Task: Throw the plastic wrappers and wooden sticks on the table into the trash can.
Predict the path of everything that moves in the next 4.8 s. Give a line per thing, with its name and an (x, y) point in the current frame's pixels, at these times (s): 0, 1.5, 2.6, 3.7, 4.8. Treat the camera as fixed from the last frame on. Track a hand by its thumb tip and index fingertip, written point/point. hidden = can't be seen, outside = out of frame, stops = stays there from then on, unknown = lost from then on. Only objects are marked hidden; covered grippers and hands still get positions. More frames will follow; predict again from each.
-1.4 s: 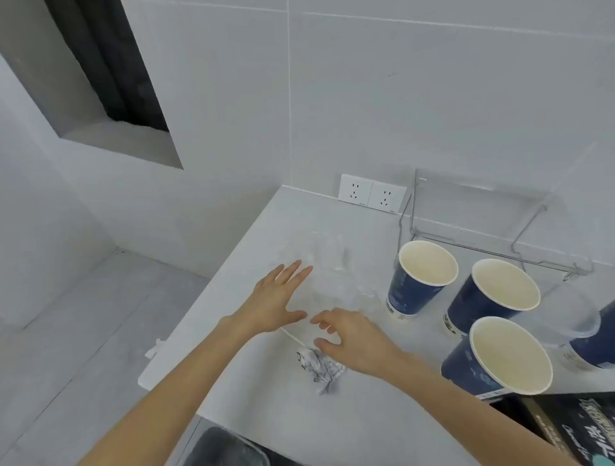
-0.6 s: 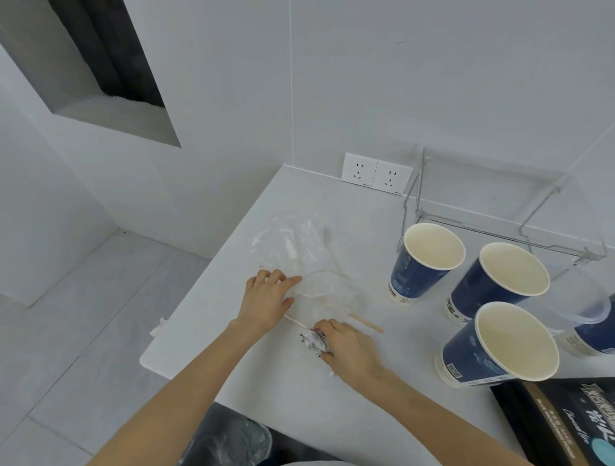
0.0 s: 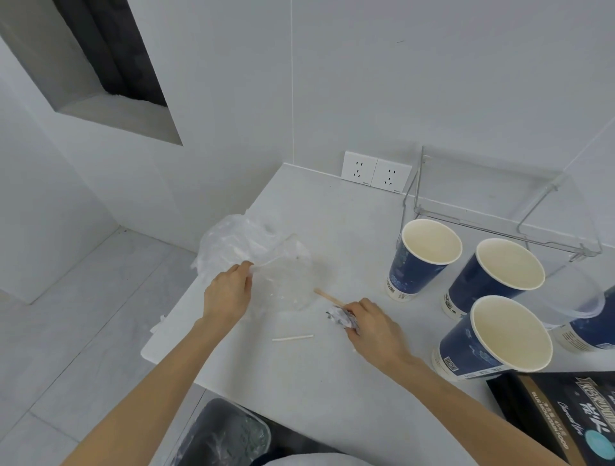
clear plastic bag: (255, 259) (262, 270) (229, 273) outside outside
crumpled printed wrapper: (342, 318) (356, 302) (332, 299) (171, 459) (214, 453)
flat wooden stick: (331, 298) (345, 290) (315, 279) (129, 463) (199, 457)
thin white stick: (292, 338) (292, 338) hidden outside outside
left hand: (245, 271)/(248, 267) (287, 340)/(285, 311) (240, 300)/(232, 278) outside outside
right hand: (350, 319)/(344, 306) (356, 315)/(362, 306) (326, 310)/(327, 304) outside/(169, 461) (219, 461)/(221, 451)

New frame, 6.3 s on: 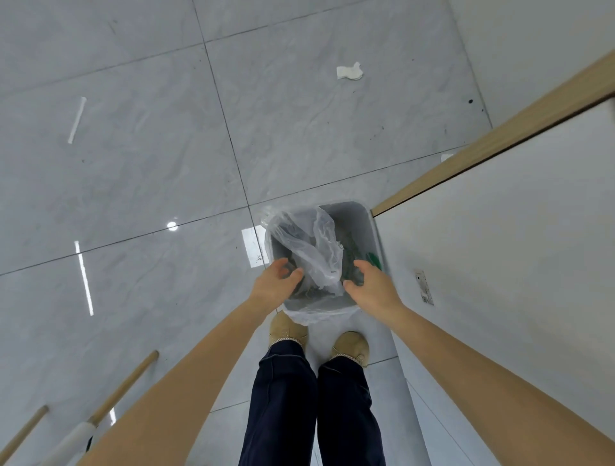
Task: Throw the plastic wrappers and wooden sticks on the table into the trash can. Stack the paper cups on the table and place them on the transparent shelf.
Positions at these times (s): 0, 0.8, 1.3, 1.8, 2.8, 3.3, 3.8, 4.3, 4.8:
left hand: (303, 266)/(288, 255) (293, 395)/(272, 268) unknown
right hand: (343, 279)/(355, 256) (378, 404)/(400, 289) unknown

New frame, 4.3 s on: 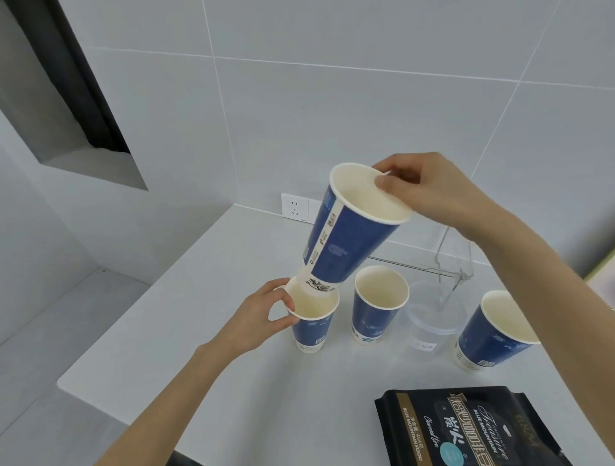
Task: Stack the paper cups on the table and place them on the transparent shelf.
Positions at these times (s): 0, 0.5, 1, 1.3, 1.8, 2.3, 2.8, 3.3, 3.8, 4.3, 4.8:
blue paper cup: (351, 228) (320, 277) (315, 306) (312, 307) (315, 278) (343, 204) (361, 160) (361, 160) (361, 157) (362, 162) (362, 162)
blue paper cup: (312, 317) (311, 326) (315, 330) (311, 333) (315, 305) (341, 233) (355, 185) (357, 182) (357, 178) stops
left hand: (298, 315)/(294, 305) (303, 320)/(291, 282) (309, 321)/(296, 279) (308, 324)/(293, 283) (308, 290)/(295, 251) (339, 203)/(325, 171) (359, 160)/(348, 133) (357, 157)/(347, 135) (357, 161)/(346, 133) (365, 199)/(363, 156) (400, 282)/(404, 249)
right hand: (379, 173)/(363, 174) (336, 238)/(325, 239) (335, 275)/(328, 279) (326, 283)/(314, 267) (333, 288)/(322, 267) (364, 203)/(359, 192) (379, 163)/(375, 156) (374, 165)/(372, 154) (374, 169)/(374, 135) (397, 190)/(394, 153) (454, 274)/(454, 236)

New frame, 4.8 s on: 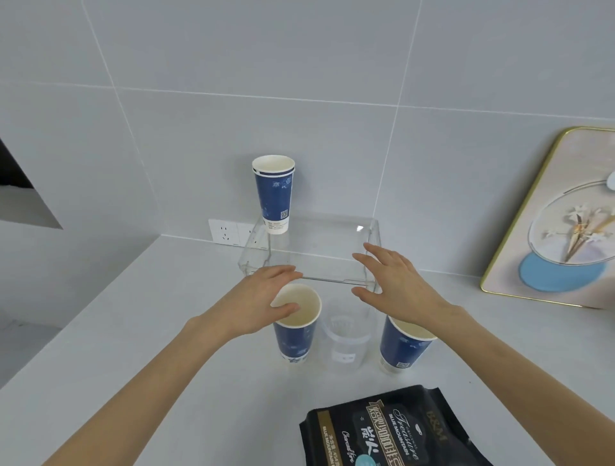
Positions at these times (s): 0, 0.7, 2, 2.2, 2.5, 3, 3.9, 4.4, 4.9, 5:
blue paper cup: (296, 324) (295, 322) (262, 337) (263, 341) (263, 346) (262, 350) (266, 317) (290, 232) (314, 213) (314, 207)
blue paper cup: (405, 342) (408, 330) (276, 247) (263, 266) (263, 293) (262, 320) (267, 287) (291, 204) (315, 188) (314, 183)
left hand: (301, 300)/(306, 266) (302, 325)/(311, 306) (256, 342)/(244, 291) (258, 335)/(232, 285) (261, 335)/(242, 291) (262, 337)/(242, 294) (260, 293)/(253, 256) (279, 210)/(274, 195) (296, 188)/(304, 178) (297, 187)/(305, 177)
right hand: (351, 285)/(351, 248) (405, 330)/(400, 317) (287, 250)/(280, 240) (274, 264)/(265, 255) (269, 295)/(261, 295) (263, 333)/(257, 334) (285, 283)/(282, 282) (309, 199)/(305, 194) (332, 177)/(324, 171) (332, 177)/(325, 171)

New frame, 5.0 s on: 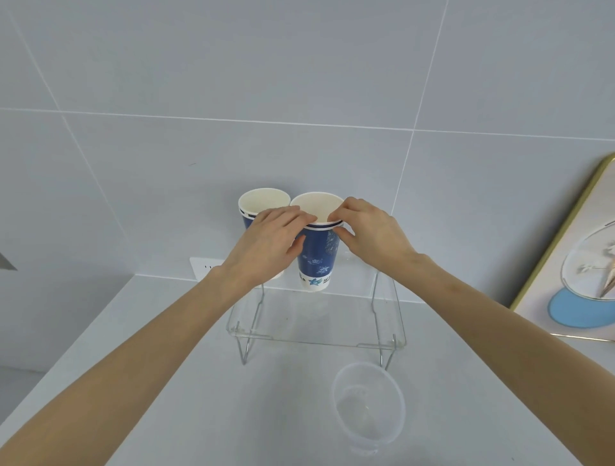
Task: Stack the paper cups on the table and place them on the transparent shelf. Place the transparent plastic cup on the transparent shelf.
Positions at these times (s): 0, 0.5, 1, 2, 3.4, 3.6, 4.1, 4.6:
blue paper cup: (317, 255) (314, 248) (315, 248) (315, 240) stops
transparent plastic cup: (368, 407) (368, 407) (368, 407) (368, 407) (291, 330) (276, 302) (268, 283) (262, 279)
left hand: (297, 237)/(306, 223) (296, 228)/(306, 213) (301, 230)/(311, 207) (349, 420)/(359, 380) (274, 333)/(273, 317) (269, 310)/(259, 285) (264, 285)/(248, 257) (254, 281)/(242, 252)
right hand: (340, 222)/(331, 213) (335, 220)/(327, 213) (333, 226)/(323, 205) (381, 416)/(364, 390) (318, 334)/(309, 322) (294, 303)/(291, 293) (284, 282)/(280, 275) (276, 281)/(270, 270)

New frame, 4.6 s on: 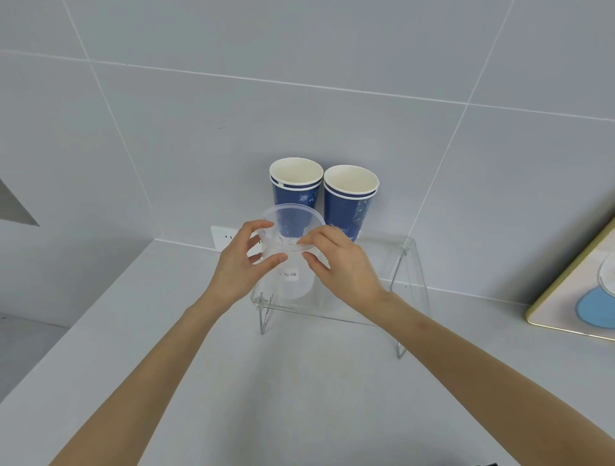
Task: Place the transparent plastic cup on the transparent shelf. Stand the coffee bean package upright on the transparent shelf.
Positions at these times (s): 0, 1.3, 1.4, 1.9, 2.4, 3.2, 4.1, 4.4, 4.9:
black coffee bean package: outside outside outside outside outside (422, 450) (418, 387) (432, 302) (413, 221)
left hand: (285, 253)/(273, 222) outside/(389, 416) outside/(405, 434) outside outside (404, 417)/(387, 408) (414, 411)/(400, 375) (417, 322)/(413, 293) (395, 227)/(395, 209)
right hand: (306, 254)/(301, 243) (467, 464)/(454, 411) outside/(466, 423) outside outside (490, 417)/(503, 360) (469, 409)/(460, 412) (480, 328)/(468, 324) (453, 238)/(444, 226)

